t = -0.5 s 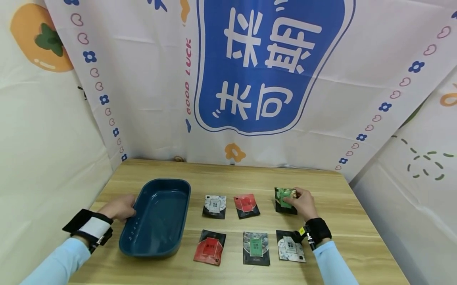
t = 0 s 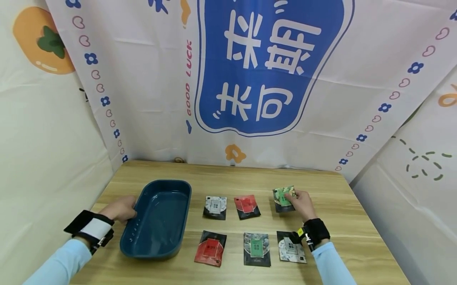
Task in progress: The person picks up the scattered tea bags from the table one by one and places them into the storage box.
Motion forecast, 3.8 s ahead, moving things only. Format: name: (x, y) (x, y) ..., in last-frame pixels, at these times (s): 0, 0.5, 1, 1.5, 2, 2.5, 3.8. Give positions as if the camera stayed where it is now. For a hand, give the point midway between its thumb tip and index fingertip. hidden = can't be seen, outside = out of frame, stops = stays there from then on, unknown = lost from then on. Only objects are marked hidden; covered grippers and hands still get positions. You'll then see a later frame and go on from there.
green and yellow patterned tea bag: (284, 199) (281, 199) (279, 198) (276, 198) (274, 197) (270, 197) (264, 198)
right hand: (280, 196) (279, 196) (275, 195) (272, 193) (269, 192) (265, 192) (262, 195)

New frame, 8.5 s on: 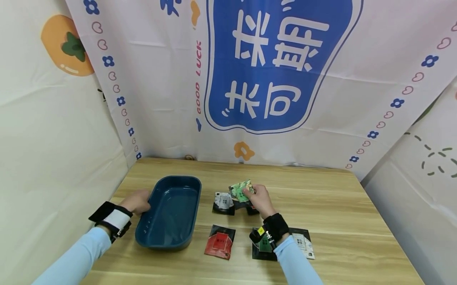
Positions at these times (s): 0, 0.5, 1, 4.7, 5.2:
green and yellow patterned tea bag: (242, 194) (239, 194) (235, 195) (199, 200) (192, 202)
right hand: (237, 191) (235, 192) (231, 192) (200, 200) (195, 202)

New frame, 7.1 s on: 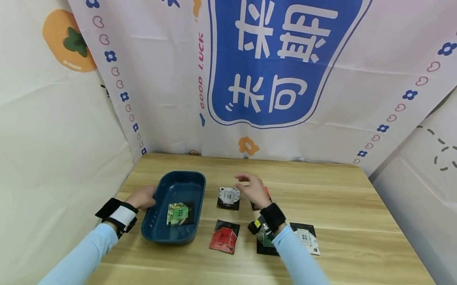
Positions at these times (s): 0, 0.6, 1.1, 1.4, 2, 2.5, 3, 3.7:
red and black tea bag: (261, 198) (261, 198) (260, 199) (261, 197) (255, 190) (247, 188) (244, 190) (239, 191)
right hand: (229, 181) (250, 191) (252, 193) (253, 194) (249, 183) (242, 181) (239, 184) (233, 184)

